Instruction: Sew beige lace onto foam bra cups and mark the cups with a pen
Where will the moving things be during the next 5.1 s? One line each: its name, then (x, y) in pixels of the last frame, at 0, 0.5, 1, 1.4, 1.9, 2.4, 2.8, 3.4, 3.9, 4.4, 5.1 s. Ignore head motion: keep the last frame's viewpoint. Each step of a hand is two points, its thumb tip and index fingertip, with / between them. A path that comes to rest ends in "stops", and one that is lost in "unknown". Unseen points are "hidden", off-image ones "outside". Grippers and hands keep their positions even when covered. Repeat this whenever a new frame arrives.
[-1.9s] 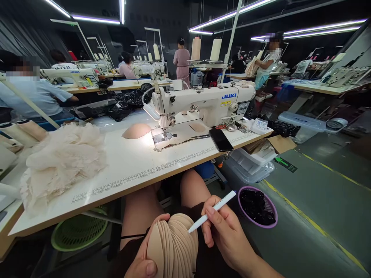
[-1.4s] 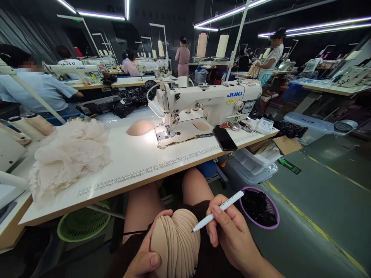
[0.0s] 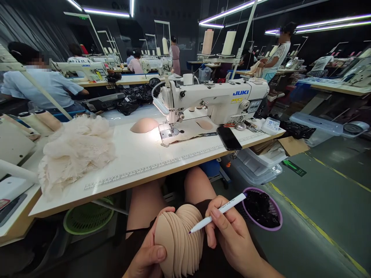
white marking pen: (217, 213) (213, 215) (214, 216) (217, 213) (215, 222) (203, 233) (198, 228) (189, 148) (201, 203) (204, 206) (199, 212)
stack of beige foam bra cups: (179, 240) (178, 240) (179, 240) (179, 240) (177, 236) (171, 230) (169, 230) (159, 230) (166, 231) (171, 232) (171, 234)
single beige foam bra cup: hidden hidden hidden hidden hidden hidden (176, 198) (174, 151) stops
left hand: (166, 249)/(170, 212) (166, 251)/(170, 212) (168, 251)/(172, 212) (165, 250)/(174, 211) (165, 234)/(169, 202) (166, 232)/(163, 200) (161, 234)/(162, 201) (145, 238)/(150, 205) (156, 246)/(159, 206) (162, 247)/(164, 208) (162, 248)/(165, 209)
right hand: (212, 207)/(208, 221) (208, 207)/(205, 222) (210, 209)/(204, 222) (211, 207)/(206, 220) (209, 216)/(203, 229) (185, 227)/(190, 219) (179, 220)/(185, 213) (180, 142)/(189, 140) (195, 198)/(191, 210) (198, 200)/(194, 215) (192, 207)/(189, 221)

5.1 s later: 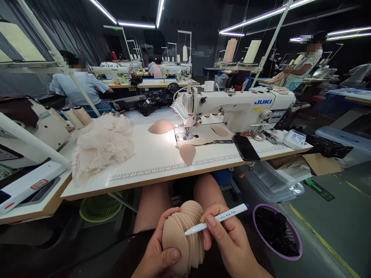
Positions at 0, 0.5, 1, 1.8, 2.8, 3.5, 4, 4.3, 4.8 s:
white marking pen: (216, 220) (215, 224) (226, 257) (210, 220) (221, 208) (219, 227) (229, 232) (245, 212) (239, 216)
stack of beige foam bra cups: (183, 238) (183, 238) (182, 236) (182, 239) (197, 218) (182, 228) (192, 243) (189, 246) (190, 245)
left hand: (176, 251)/(178, 211) (177, 251)/(178, 211) (178, 252)/(178, 211) (178, 256)/(177, 213) (171, 228)/(184, 199) (162, 227)/(178, 206) unknown
right hand: (210, 214)/(204, 228) (208, 219)/(201, 232) (203, 252)/(197, 253) (201, 215)/(198, 231) (206, 220)/(208, 202) (205, 250)/(209, 207) (216, 234)/(210, 217) (239, 206)/(229, 211) (238, 204)/(231, 219)

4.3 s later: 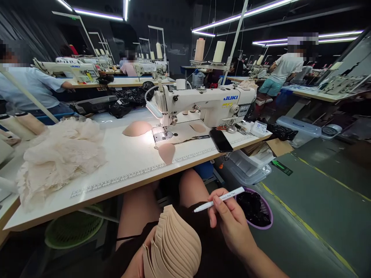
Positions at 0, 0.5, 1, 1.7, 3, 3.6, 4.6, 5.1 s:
white marking pen: (219, 200) (214, 205) (213, 211) (212, 216) (207, 225) (206, 232) (204, 231) (202, 232)
left hand: (163, 251)/(175, 217) (162, 225)/(179, 223) unknown
right hand: (214, 196)/(206, 203) (211, 194)/(208, 210) (210, 202)/(205, 217) (207, 211)/(203, 227) (201, 221)/(199, 237) (200, 226)/(199, 244) (197, 229)/(195, 246) (194, 230)/(192, 247)

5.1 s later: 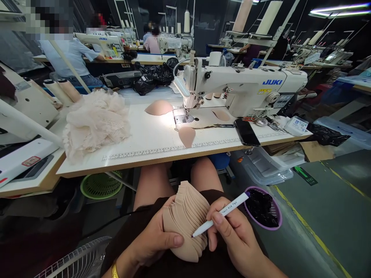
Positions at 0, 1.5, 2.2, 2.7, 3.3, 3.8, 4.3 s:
white marking pen: (220, 215) (195, 139) (186, 154) (201, 164) (205, 154) (200, 166) (196, 150)
stack of beige foam bra cups: (185, 221) (129, 119) stops
single beige foam bra cup: (187, 136) (180, 131) (170, 143) (169, 163) (171, 168) (174, 169) (169, 179)
left hand: (181, 241)/(189, 199) (129, 96)/(99, 96) (169, 151)/(171, 158) (172, 156)/(174, 158) (178, 164)/(178, 167) (173, 163)/(173, 172) (176, 170)/(171, 180)
right hand: (213, 211)/(208, 225) (188, 140)/(186, 133) (184, 151)/(179, 154) (195, 164)/(191, 166) (202, 145)/(197, 158) (186, 164)/(188, 162) (191, 145)/(188, 157)

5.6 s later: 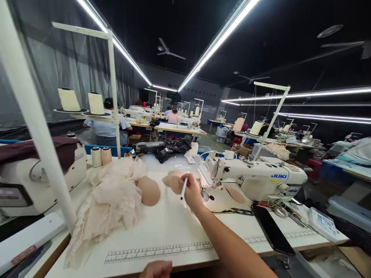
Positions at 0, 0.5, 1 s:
white marking pen: (184, 188) (252, 225) (275, 232)
single beige foam bra cup: (177, 183) (183, 172) (183, 172)
right hand: (177, 177)/(178, 178) (242, 215)/(237, 212) (263, 229)/(269, 212)

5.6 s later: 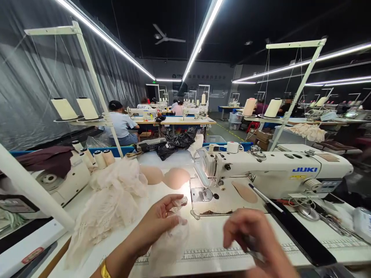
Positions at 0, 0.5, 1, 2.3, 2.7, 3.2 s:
single beige foam bra cup: (177, 178) (177, 178) (177, 178) (178, 175) (191, 207) (189, 218)
beige lace piece: (167, 243) (181, 248) (187, 210) (186, 221) (190, 239) (190, 239)
black thread snips: (255, 251) (197, 224) (220, 211) (245, 220) stops
left hand: (185, 216)/(183, 196) (198, 235)/(199, 206) (169, 209)/(171, 192) (178, 176)/(175, 172) (193, 200)/(186, 200) (200, 237)/(199, 211)
right hand: (222, 243)/(217, 219) (201, 223)/(202, 232) (230, 211)/(227, 206) (198, 205)/(200, 205) (205, 196)/(202, 201) (196, 221)/(197, 213)

